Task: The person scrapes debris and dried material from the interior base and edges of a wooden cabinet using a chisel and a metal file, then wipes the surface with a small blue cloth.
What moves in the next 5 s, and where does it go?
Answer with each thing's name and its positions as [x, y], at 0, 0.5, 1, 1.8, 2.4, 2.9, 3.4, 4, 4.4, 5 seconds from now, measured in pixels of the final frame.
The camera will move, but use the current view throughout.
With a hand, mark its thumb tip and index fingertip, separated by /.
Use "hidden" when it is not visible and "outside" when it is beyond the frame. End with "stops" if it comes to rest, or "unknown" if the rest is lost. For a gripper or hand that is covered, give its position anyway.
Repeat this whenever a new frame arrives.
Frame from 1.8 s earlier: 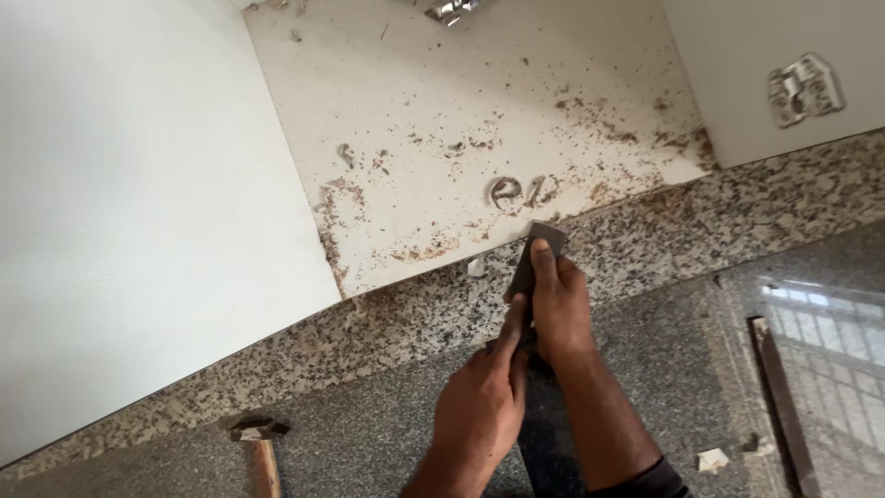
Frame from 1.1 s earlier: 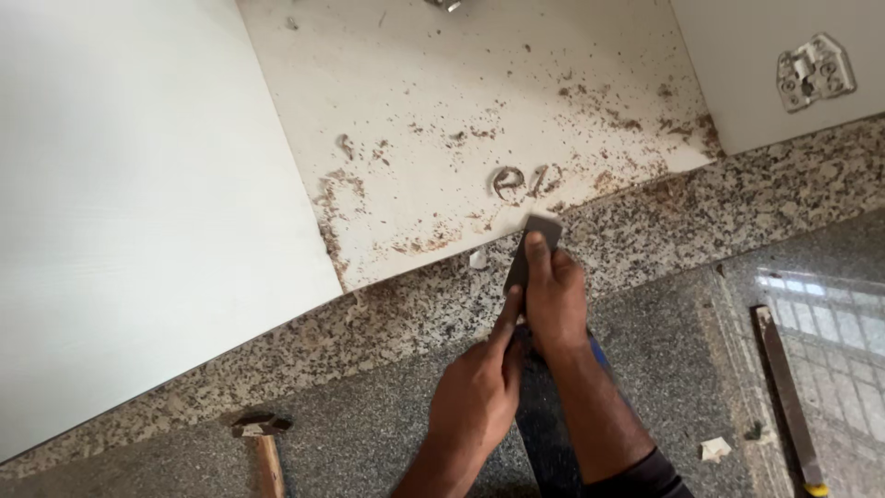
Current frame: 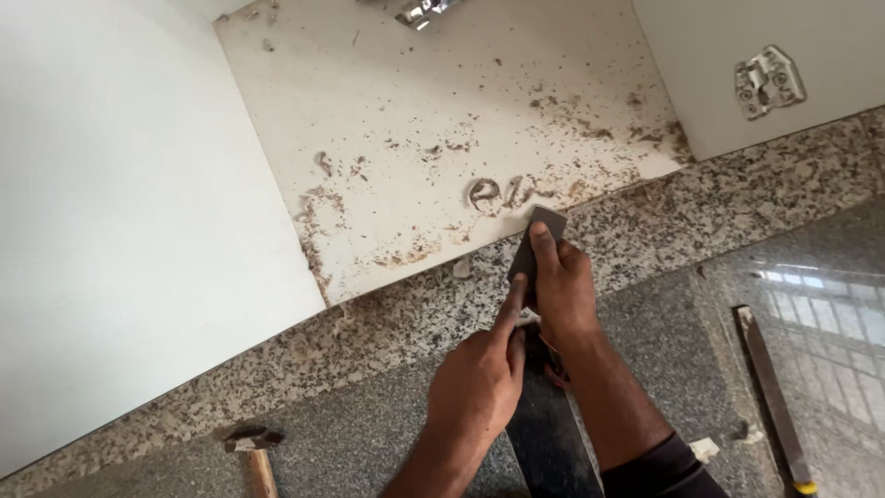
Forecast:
wide chisel with wooden handle: [519, 288] [526, 283] [533, 273] [552, 258] [563, 246] [572, 259] [586, 269] [607, 248] [609, 237] [564, 268]
left hand: [516, 340]/[508, 282] [529, 327]/[521, 268] [539, 325]/[530, 267] [548, 320]/[543, 263] [553, 301]/[555, 241] [571, 305]/[571, 246] [595, 316]/[584, 260] [608, 305]/[597, 250] [617, 294]/[601, 239] [555, 322]/[554, 266]
right hand: [537, 232]/[529, 266] [548, 223]/[534, 252] [554, 230]/[538, 265] [578, 225]/[556, 259] [588, 201]/[562, 237] [600, 215]/[576, 250] [610, 219]/[591, 256] [617, 211]/[608, 253] [619, 200]/[606, 243] [591, 220]/[567, 249]

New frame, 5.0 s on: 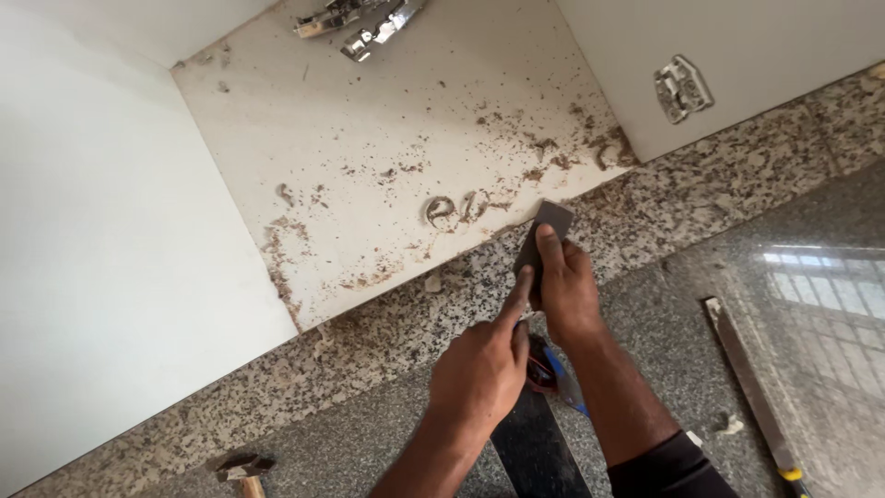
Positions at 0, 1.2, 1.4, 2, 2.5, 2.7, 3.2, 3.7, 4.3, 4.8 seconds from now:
wide chisel with wooden handle: [526, 279] [526, 282] [532, 269] [552, 245] [520, 261] [445, 345] [404, 426] [395, 443] stops
small blue and red hand plane: [553, 373] [553, 373] [553, 373] [553, 373] [553, 373] [553, 373] [505, 360] [313, 485] [442, 287] [430, 307]
left hand: [522, 332]/[517, 278] [532, 326]/[525, 271] [529, 325]/[525, 272] [538, 297]/[544, 242] [513, 316]/[518, 258] [448, 393]/[422, 335] [412, 458]/[386, 423] [424, 402]/[415, 349] [451, 290]/[449, 236] [422, 320]/[418, 262]
right hand: [549, 230]/[532, 259] [546, 225]/[533, 261] [551, 221]/[537, 255] [574, 204]/[556, 233] [555, 211]/[532, 238] [484, 291]/[497, 308] [520, 381]/[545, 362] [432, 392]/[415, 358] [473, 248]/[467, 279] [435, 285]/[430, 306]

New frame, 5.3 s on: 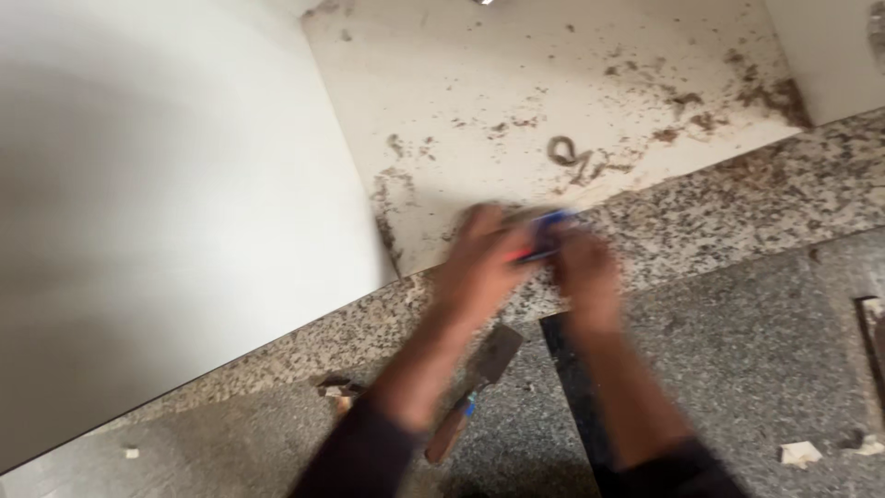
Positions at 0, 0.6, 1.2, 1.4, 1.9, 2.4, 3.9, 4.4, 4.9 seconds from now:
small blue and red hand plane: [534, 239] [598, 230] [597, 206] [498, 242] [570, 212] [625, 176] [753, 144] [789, 149] [579, 228]
left hand: [533, 272]/[535, 218] [589, 259]/[593, 208] [613, 241]/[616, 186] [521, 270]/[518, 214] [547, 255]/[545, 199] [586, 229]/[587, 175] [676, 194]/[684, 136] [678, 193]/[686, 132] [530, 257]/[530, 197]
right hand: [564, 235]/[549, 257] [626, 222]/[616, 247] [692, 225]/[667, 247] [633, 323]/[669, 289] [629, 326]/[664, 285] stops

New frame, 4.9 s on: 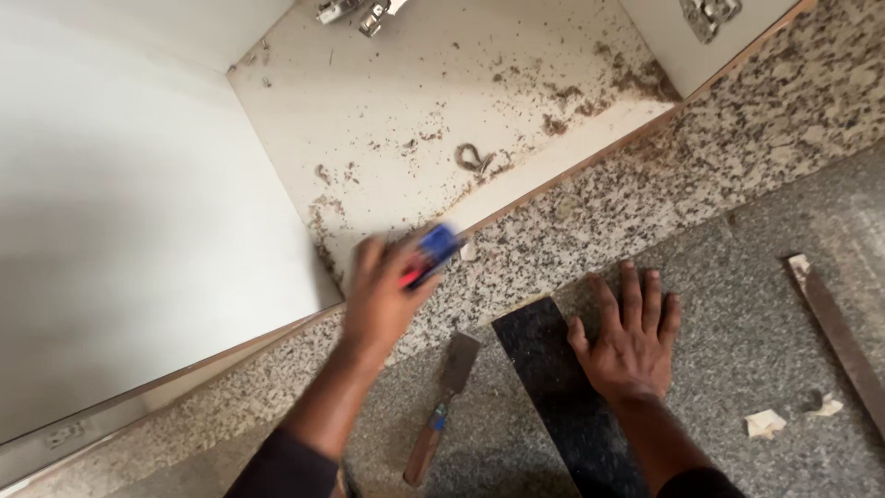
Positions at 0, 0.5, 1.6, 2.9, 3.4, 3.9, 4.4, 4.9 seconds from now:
small blue and red hand plane: [422, 260] [574, 167] [640, 122] outside [469, 442] [534, 382] [516, 426] [516, 426]
left hand: [457, 278]/[440, 222] [581, 197]/[564, 139] [639, 143]/[639, 95] [394, 473]/[413, 452] [493, 441]/[470, 423] [550, 400]/[519, 371] [439, 386]/[404, 374] [433, 390]/[426, 393]
right hand: [571, 320]/[596, 274] [572, 321]/[602, 272] [576, 317]/[603, 270] [363, 366]/[332, 309] [368, 365]/[343, 313] [727, 371]/[779, 338] [631, 413]/[638, 386] [472, 475]/[471, 407]

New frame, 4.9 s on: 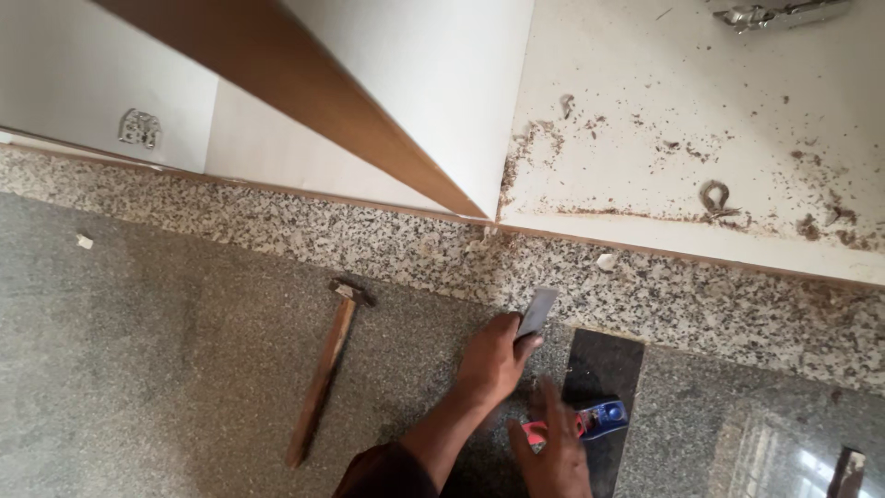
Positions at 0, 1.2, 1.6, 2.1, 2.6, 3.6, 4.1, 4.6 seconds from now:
wide chisel with wooden handle: [520, 343] [759, 327] [765, 323] [672, 292] [693, 296] [640, 281] [615, 270] [611, 270]
left hand: [541, 338]/[527, 335] [681, 271]/[690, 272] [683, 267]/[693, 270] [638, 251]/[650, 255] [641, 247]/[653, 256] [595, 244]/[608, 249] [555, 236]/[571, 244] [549, 241]/[560, 248]
right hand: [513, 422]/[551, 373] [769, 375]/[755, 327] [775, 374]/[755, 322] [742, 359]/[724, 310] [733, 348]/[720, 300] [703, 344]/[687, 303] [660, 320]/[645, 282] [627, 314]/[623, 271]

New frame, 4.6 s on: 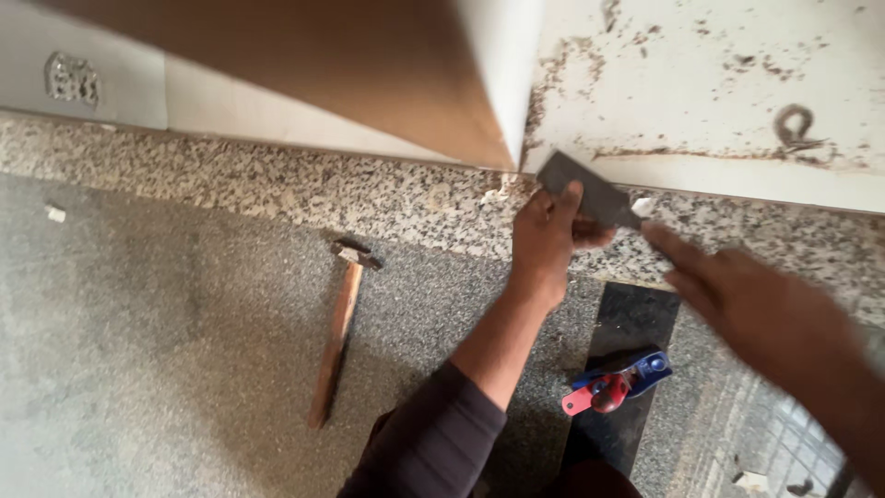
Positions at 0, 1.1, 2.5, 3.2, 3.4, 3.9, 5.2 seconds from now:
wide chisel with wooden handle: [636, 223] outside [684, 332] [388, 348] [402, 333] [426, 327] [372, 356]
left hand: [572, 199]/[583, 205] [825, 301]/outside [651, 381]/[638, 350] [375, 383]/[366, 360] [392, 368]/[385, 344] [418, 362]/[411, 329] [376, 377]/[385, 353]
right hand: [666, 285]/[661, 233] outside [870, 254]/outside [500, 228]/[548, 153] [456, 225]/[520, 157] [366, 185]/[461, 143] [430, 384]/[441, 322]

